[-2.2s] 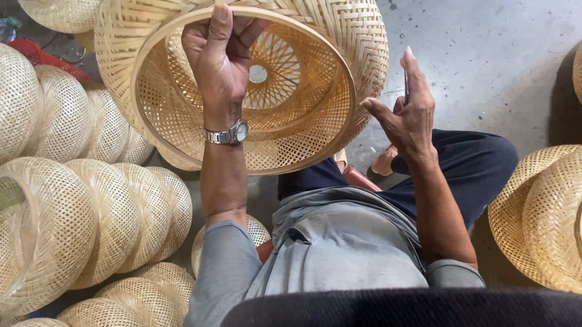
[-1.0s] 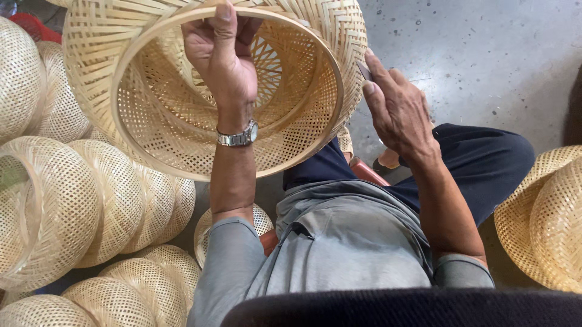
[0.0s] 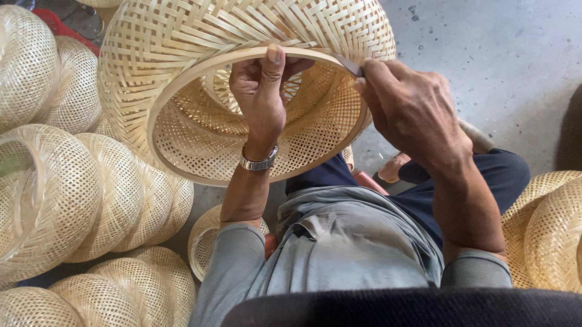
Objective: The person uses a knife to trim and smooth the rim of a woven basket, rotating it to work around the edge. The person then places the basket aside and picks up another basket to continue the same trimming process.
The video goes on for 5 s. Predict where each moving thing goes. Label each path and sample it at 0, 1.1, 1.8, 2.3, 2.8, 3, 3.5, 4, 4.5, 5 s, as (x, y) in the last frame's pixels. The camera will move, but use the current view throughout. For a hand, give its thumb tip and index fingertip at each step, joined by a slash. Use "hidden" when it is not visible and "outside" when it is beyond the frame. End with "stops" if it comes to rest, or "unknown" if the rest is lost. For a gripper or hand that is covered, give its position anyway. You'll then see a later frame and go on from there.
round woven bamboo basket: (246, 80) (251, 77) (255, 74) (256, 72) (255, 70) (254, 70) (256, 68) stops
knife with wooden handle: (353, 67) (356, 50) (345, 62) (347, 57) (451, 139) (452, 135) (435, 152) (340, 55) (337, 52) (340, 49)
left hand: (273, 51)/(282, 46) (278, 59)/(292, 54) (279, 56)/(294, 53) (285, 53)/(297, 50) (283, 50)/(296, 51) (281, 49)/(295, 48) (291, 40)/(295, 39) (305, 30)/(300, 20) (301, 33)/(301, 25) (305, 36)/(300, 21)
right hand: (359, 84)/(372, 83) (368, 60)/(374, 70) (354, 72)/(372, 83) (355, 68)/(369, 85) (354, 76)/(369, 89) (354, 78)/(370, 86) (350, 73)/(364, 89) (351, 66)/(362, 80) (356, 53)/(365, 78) (357, 44)/(369, 71)

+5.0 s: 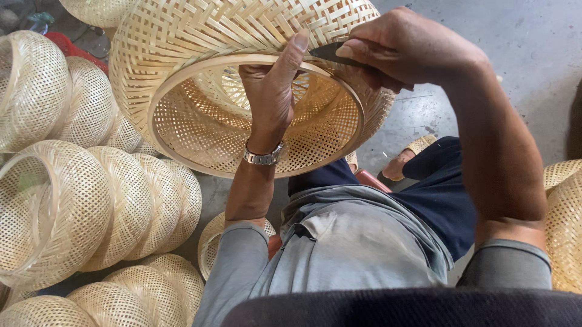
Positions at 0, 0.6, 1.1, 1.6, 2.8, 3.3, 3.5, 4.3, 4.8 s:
round woven bamboo basket: (251, 73) (256, 71) (253, 74) (254, 75) (255, 74) (265, 69) stops
knife with wooden handle: (333, 53) (329, 48) (384, 92) (375, 91) (376, 87) (502, 88) (512, 84) (538, 87) (517, 60)
left hand: (298, 43)/(293, 29) (300, 43)/(291, 31) (303, 41)/(296, 35) (307, 44)/(302, 34) (293, 49)/(306, 55) (337, 71)/(339, 56) (345, 73)/(348, 56) (340, 74)/(342, 58) (340, 72)/(338, 50)
right hand: (349, 47)/(363, 73) (355, 51)/(356, 47) (341, 101)/(336, 65) (334, 100)/(329, 58) (345, 94)/(326, 46) (370, 79)/(366, 27) (371, 81)/(360, 32) (396, 38)/outside (372, 58)/(350, 28)

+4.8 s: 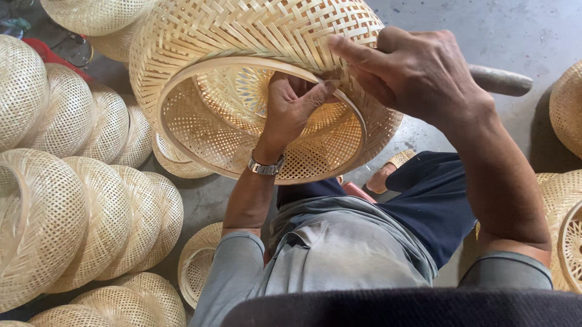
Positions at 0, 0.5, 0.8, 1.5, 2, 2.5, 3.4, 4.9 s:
round woven bamboo basket: (264, 78) (266, 76) (271, 75) (260, 76) (252, 82) (254, 85) (259, 83) (276, 75)
knife with wooden handle: (482, 78) (426, 68) (401, 63) (413, 86) (383, 90) (377, 86) (380, 96) (408, 37)
left hand: (330, 84)/(328, 64) (323, 78)/(321, 76) (271, 51)/(274, 37) (265, 45)/(264, 39) (278, 50)/(270, 40) (284, 54)/(278, 41) (291, 57)/(288, 52) (214, 51)/(224, 35)
right hand: (359, 72)/(341, 45) (372, 93)/(400, 23) (360, 93)/(392, 24) (378, 79)/(386, 54) (349, 86)/(347, 56) (341, 82)/(340, 42) (343, 104)/(348, 60) (367, 55)/(386, 29)

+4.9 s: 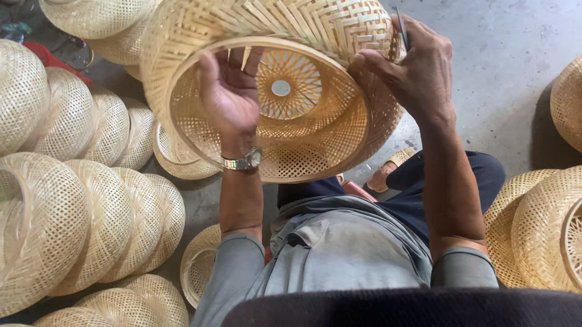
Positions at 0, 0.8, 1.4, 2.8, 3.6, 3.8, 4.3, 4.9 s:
round woven bamboo basket: (271, 76) (248, 69) (249, 74) (259, 74) (258, 73) (259, 74) (259, 74) (248, 74)
knife with wooden handle: (403, 35) (394, 44) (388, 52) (384, 92) (382, 89) (382, 91) (386, 100) (417, 99)
left hand: (208, 54)/(218, 38) (271, 36)/(274, 30) (252, 52)/(267, 44) (279, 53)/(287, 47) (279, 54)/(287, 49) (279, 55)/(289, 51) (280, 58)/(288, 52) (290, 41)/(279, 32)
right hand: (362, 54)/(381, 28) (356, 90)/(379, 69) (344, 85)/(367, 19) (343, 98)/(347, 49) (344, 97)/(350, 44) (342, 101)/(346, 50) (347, 108)/(350, 65) (385, 64)/(378, 64)

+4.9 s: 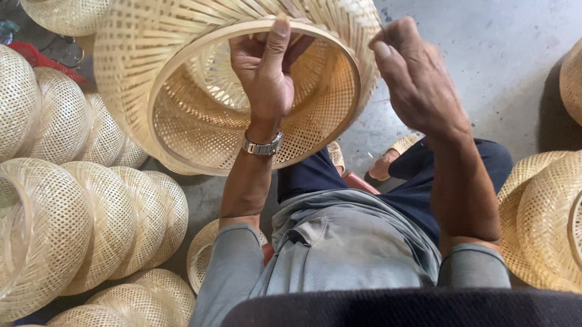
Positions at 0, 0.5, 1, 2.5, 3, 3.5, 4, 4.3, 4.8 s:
round woven bamboo basket: (236, 65) (230, 78) (233, 78) (236, 68) stops
knife with wooden handle: (419, 86) (449, 84) (445, 82) (434, 133) (363, 76) (358, 78) (358, 80) (369, 81) (365, 93)
left hand: (280, 27)/(267, 17) (281, 45)/(266, 37) (288, 47)/(275, 41) (291, 57)/(260, 41) (293, 52)/(262, 39) (301, 58)/(269, 39) (304, 57)/(275, 38) (304, 51)/(271, 35) (302, 55)/(269, 37)
right hand: (383, 48)/(376, 48) (339, 48)/(361, 56) (336, 44)/(358, 51) (319, 61)/(335, 73) (330, 88)/(320, 58) (323, 88)/(309, 44) (327, 93)/(309, 44) (332, 93)/(318, 49) (332, 107)/(316, 58)

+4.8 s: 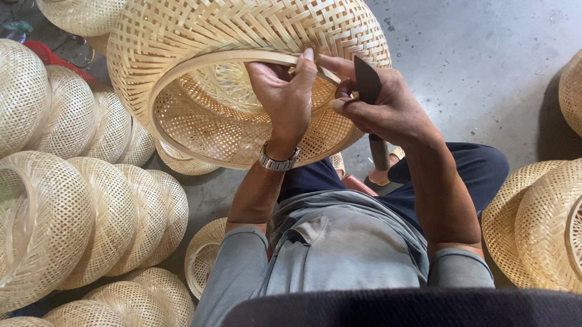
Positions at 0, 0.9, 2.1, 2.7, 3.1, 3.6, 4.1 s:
round woven bamboo basket: (248, 69) (247, 70) (267, 71) (295, 60) (283, 57) (252, 61) (249, 64)
knife with wooden handle: (370, 94) (378, 98) (401, 53) (399, 59) (370, 63) hidden hidden
left hand: (309, 58)/(278, 40) (306, 49)/(280, 39) (259, 53)/(255, 43) (262, 12)/outside (252, 28)/(253, 3) (255, 45)/(249, 33) (246, 55)/(238, 34)
right hand: (338, 107)/(323, 60) (341, 105)/(335, 69) (353, 69)/(385, 21) (405, 65)/(403, 20) (371, 79)/(364, 52) (387, 62)/(388, 36) (377, 50)/(377, 25)

